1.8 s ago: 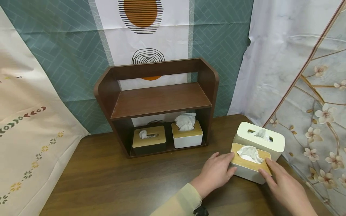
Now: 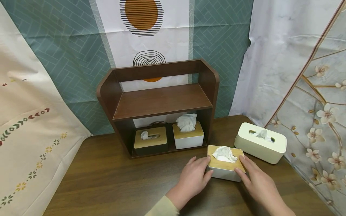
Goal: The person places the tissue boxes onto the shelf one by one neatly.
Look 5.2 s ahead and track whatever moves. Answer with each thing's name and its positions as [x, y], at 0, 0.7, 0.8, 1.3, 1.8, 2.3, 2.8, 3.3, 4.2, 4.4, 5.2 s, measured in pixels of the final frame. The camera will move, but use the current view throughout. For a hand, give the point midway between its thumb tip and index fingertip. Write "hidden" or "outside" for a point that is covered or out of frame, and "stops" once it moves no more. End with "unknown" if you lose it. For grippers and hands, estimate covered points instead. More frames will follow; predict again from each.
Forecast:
white tissue box with bamboo lid: [225, 163] [216, 163] [215, 163] [206, 163] [200, 163] [198, 163] [198, 162] [199, 163] [199, 149] [199, 143] [195, 123]
left hand: [210, 165] [201, 166] unknown
right hand: [236, 164] [227, 163] [225, 163] [217, 162] [209, 161] [209, 161] [209, 164] [210, 164] [214, 153] [215, 148] [214, 125]

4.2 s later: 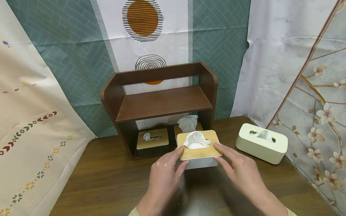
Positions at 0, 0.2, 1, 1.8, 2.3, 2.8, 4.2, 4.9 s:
white tissue box with bamboo lid: [198, 149] [198, 143] [193, 123] [187, 104] [186, 97] stops
left hand: [185, 155] [184, 150] [178, 128] [171, 109] [171, 100] [172, 94] stops
right hand: [214, 152] [213, 147] [212, 124] [204, 104] [201, 93] [198, 88] stops

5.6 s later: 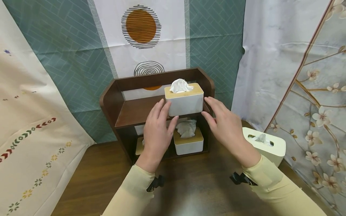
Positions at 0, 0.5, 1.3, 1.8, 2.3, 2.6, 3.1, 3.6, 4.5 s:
left hand: [172, 109] [178, 118] [194, 128] [204, 134] [216, 139] [223, 141] [232, 141] [237, 141] [245, 144]
right hand: [203, 106] [208, 117] [226, 130] [239, 134] [251, 136] [257, 138] [268, 142] [273, 146] [275, 151]

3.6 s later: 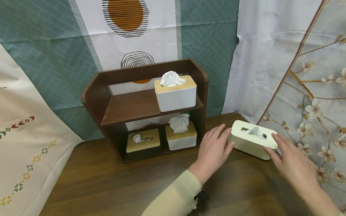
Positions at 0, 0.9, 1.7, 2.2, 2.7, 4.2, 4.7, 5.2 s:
cream rounded tissue box: [252, 140] [253, 140] [253, 140] [253, 140] [252, 141] [242, 149] [236, 152] [230, 154]
left hand: [231, 136] [239, 138] [240, 137] [239, 140] [238, 142] [227, 153] [222, 157] [216, 160]
right hand: [267, 140] [267, 145] [267, 143] [266, 143] [266, 145] [256, 154] [251, 157] [246, 159]

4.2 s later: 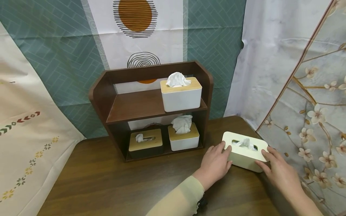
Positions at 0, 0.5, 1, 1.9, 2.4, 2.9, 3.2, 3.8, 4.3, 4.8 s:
cream rounded tissue box: [244, 151] [238, 154] [232, 156] [222, 161] [215, 162] [207, 163] [203, 163] stops
left hand: [230, 155] [224, 159] [218, 162] [208, 168] [202, 170] [194, 172] [190, 172] [184, 169] stops
right hand: [258, 157] [253, 160] [248, 162] [237, 165] [230, 165] [221, 165] [217, 165] stops

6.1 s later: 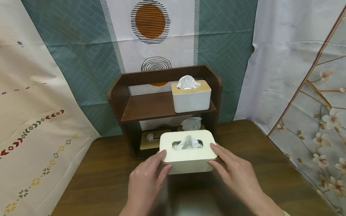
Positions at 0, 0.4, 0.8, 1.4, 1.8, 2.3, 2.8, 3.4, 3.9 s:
cream rounded tissue box: [188, 151] [177, 142] [164, 131] [149, 114] [145, 108] [143, 104] [142, 105] [143, 102] [143, 100]
left hand: [167, 160] [155, 153] [140, 143] [124, 122] [122, 113] [120, 107] [121, 106] [125, 105] [125, 103]
right hand: [209, 155] [200, 145] [188, 133] [171, 113] [165, 104] [160, 99] [157, 100] stops

